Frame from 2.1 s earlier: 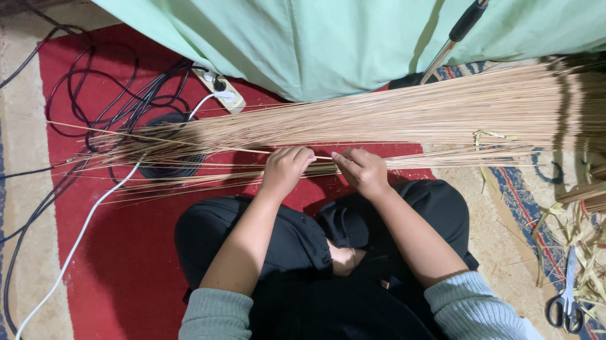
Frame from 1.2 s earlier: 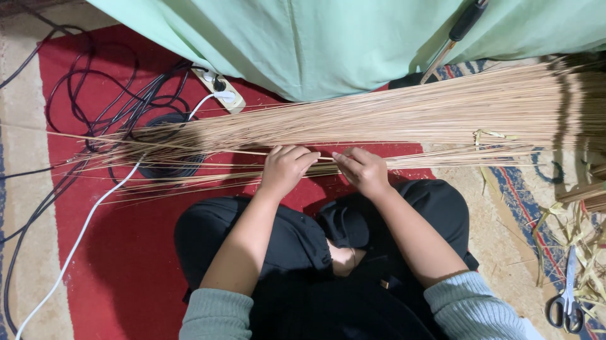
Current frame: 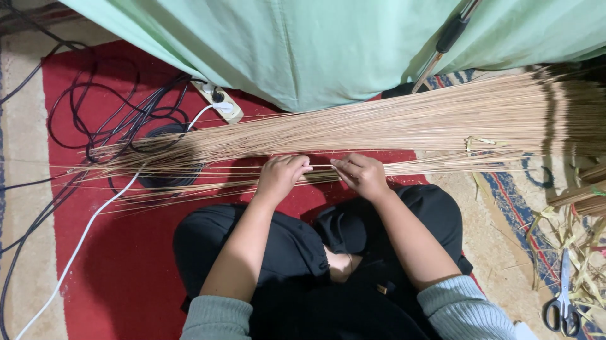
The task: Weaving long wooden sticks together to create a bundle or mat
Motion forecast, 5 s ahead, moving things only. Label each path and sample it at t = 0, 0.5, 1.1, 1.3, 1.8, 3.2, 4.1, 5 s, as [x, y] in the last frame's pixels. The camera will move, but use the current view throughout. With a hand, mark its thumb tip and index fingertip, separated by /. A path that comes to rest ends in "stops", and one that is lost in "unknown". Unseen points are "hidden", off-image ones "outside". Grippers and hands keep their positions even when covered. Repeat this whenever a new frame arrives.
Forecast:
left hand: [308, 171]/[306, 163] [310, 168]/[300, 166] [306, 169]/[295, 171] [306, 170]/[294, 172] [315, 170]/[303, 171] [312, 172]/[310, 167] [319, 170]/[316, 167] [317, 173]/[313, 170]

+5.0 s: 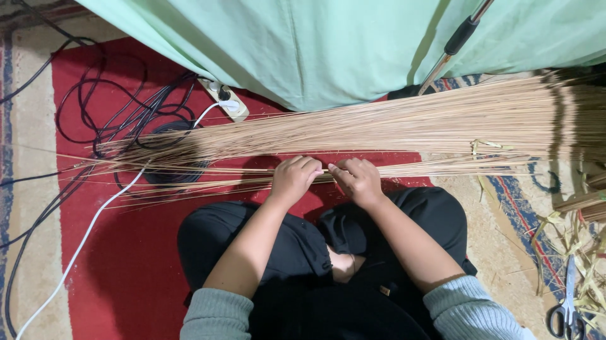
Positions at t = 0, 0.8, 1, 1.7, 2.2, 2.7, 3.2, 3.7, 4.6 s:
long thin wooden stick: [206, 169] [207, 167] [207, 171] [206, 167] [207, 163] [206, 166] [209, 166] [207, 171] [222, 168]
left hand: [321, 172]/[318, 170] [322, 171]/[322, 164] [323, 172]/[323, 167] [320, 173]/[318, 170] [322, 175]/[320, 165] [322, 172]/[319, 169] [312, 164]/[312, 162] [320, 175]/[319, 170] [310, 161]/[307, 161]
right hand: [332, 171]/[332, 171] [335, 166]/[337, 170] [333, 169]/[334, 170] [331, 171]/[331, 171] [333, 168]/[334, 170] [331, 170]/[332, 171] [335, 168]/[335, 170] [331, 169]/[333, 172] [365, 155]/[360, 153]

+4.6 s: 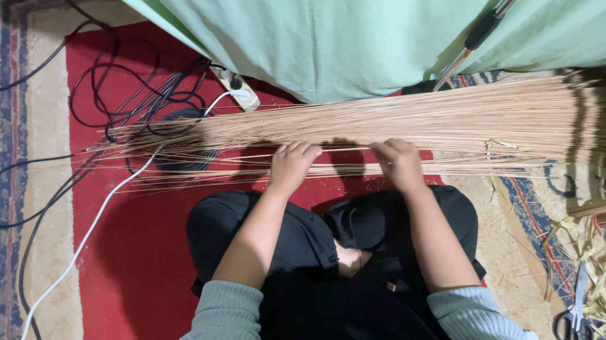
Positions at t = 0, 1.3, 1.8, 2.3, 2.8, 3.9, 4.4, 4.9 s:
long thin wooden stick: [232, 157] [244, 157] [268, 146] [271, 147] [232, 161] [264, 162] stops
left hand: [320, 154]/[317, 153] [310, 150]/[310, 148] [206, 153]/[205, 162] [16, 260]/[23, 254] [314, 176]/[312, 157] [301, 160]/[298, 159] [303, 153]/[302, 153] [303, 146]/[297, 145]
right hand: [376, 150]/[371, 147] [392, 147]/[387, 143] [417, 147]/[415, 146] [416, 146]/[414, 144] [356, 165]/[351, 159] [381, 155]/[380, 155] [369, 154]/[369, 151] [366, 145]/[367, 143]

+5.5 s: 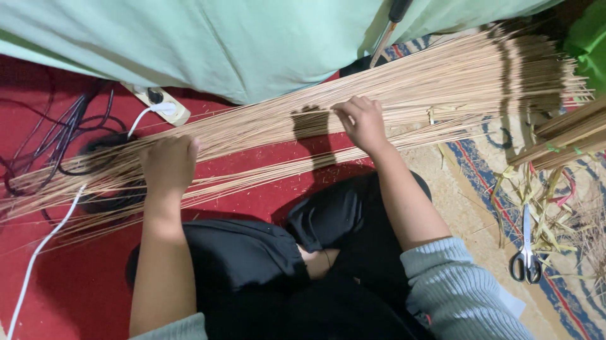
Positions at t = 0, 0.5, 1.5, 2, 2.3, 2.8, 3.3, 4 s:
long thin wooden stick: [194, 140] [202, 162] [177, 185] stops
left hand: [198, 142]/[190, 152] [199, 168]/[199, 165] [272, 165]/[274, 163] [272, 163]/[271, 163] [271, 164]/[273, 164] [274, 164]/[271, 159] [276, 166]/[273, 164] [275, 169]/[272, 165]
right hand: [335, 112]/[333, 110] [347, 129]/[347, 126] [308, 158]/[306, 153] [309, 154]/[307, 153] [308, 155]/[306, 153] stops

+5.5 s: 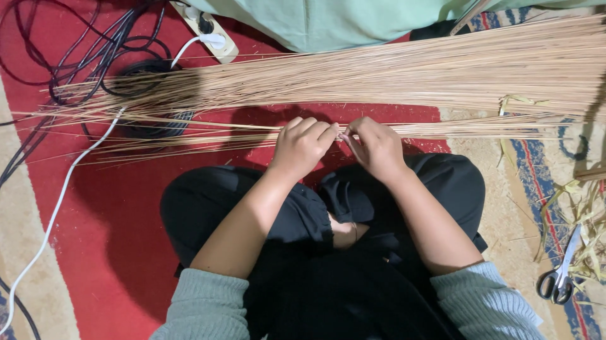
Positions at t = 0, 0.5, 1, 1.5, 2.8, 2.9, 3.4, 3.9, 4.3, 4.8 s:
long thin wooden stick: [227, 125] [227, 125] [228, 117] [226, 122] [228, 115] [228, 116] [226, 114] stops
left hand: [337, 125]/[334, 131] [336, 126]/[333, 132] [335, 130]/[331, 136] [331, 125]/[326, 129] [308, 117]/[306, 116] [304, 118]/[305, 115] [303, 116]/[307, 114] [305, 117]/[308, 114] stops
right hand: [346, 136]/[347, 132] [343, 140]/[345, 137] [344, 139]/[345, 138] [352, 135]/[353, 129] [379, 114]/[379, 110] stops

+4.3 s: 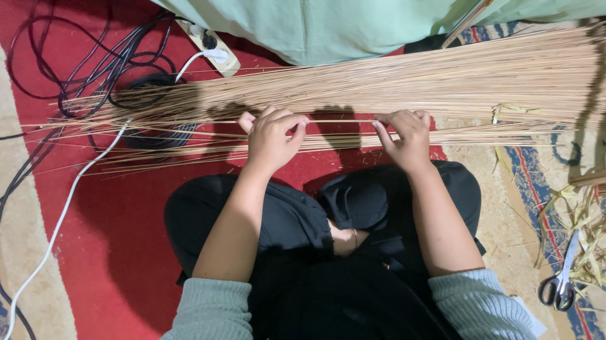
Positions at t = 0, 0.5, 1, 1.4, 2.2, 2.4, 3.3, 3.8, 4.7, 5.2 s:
left hand: [304, 125]/[308, 124] [304, 128]/[307, 125] [304, 129]/[308, 123] [304, 131]/[309, 127] [303, 131]/[309, 125] [304, 131]/[310, 124] [288, 118]/[287, 117] [309, 125]/[307, 123] [301, 123]/[302, 119] [304, 123]/[304, 119]
right hand: [374, 122]/[376, 121] [373, 124]/[375, 120] [373, 123]/[376, 121] [374, 124]/[375, 121] [374, 123]/[376, 121] [374, 123]/[376, 121] [391, 116]/[392, 112] [368, 127]/[365, 123] [387, 120]/[383, 113] [388, 121]/[385, 110]

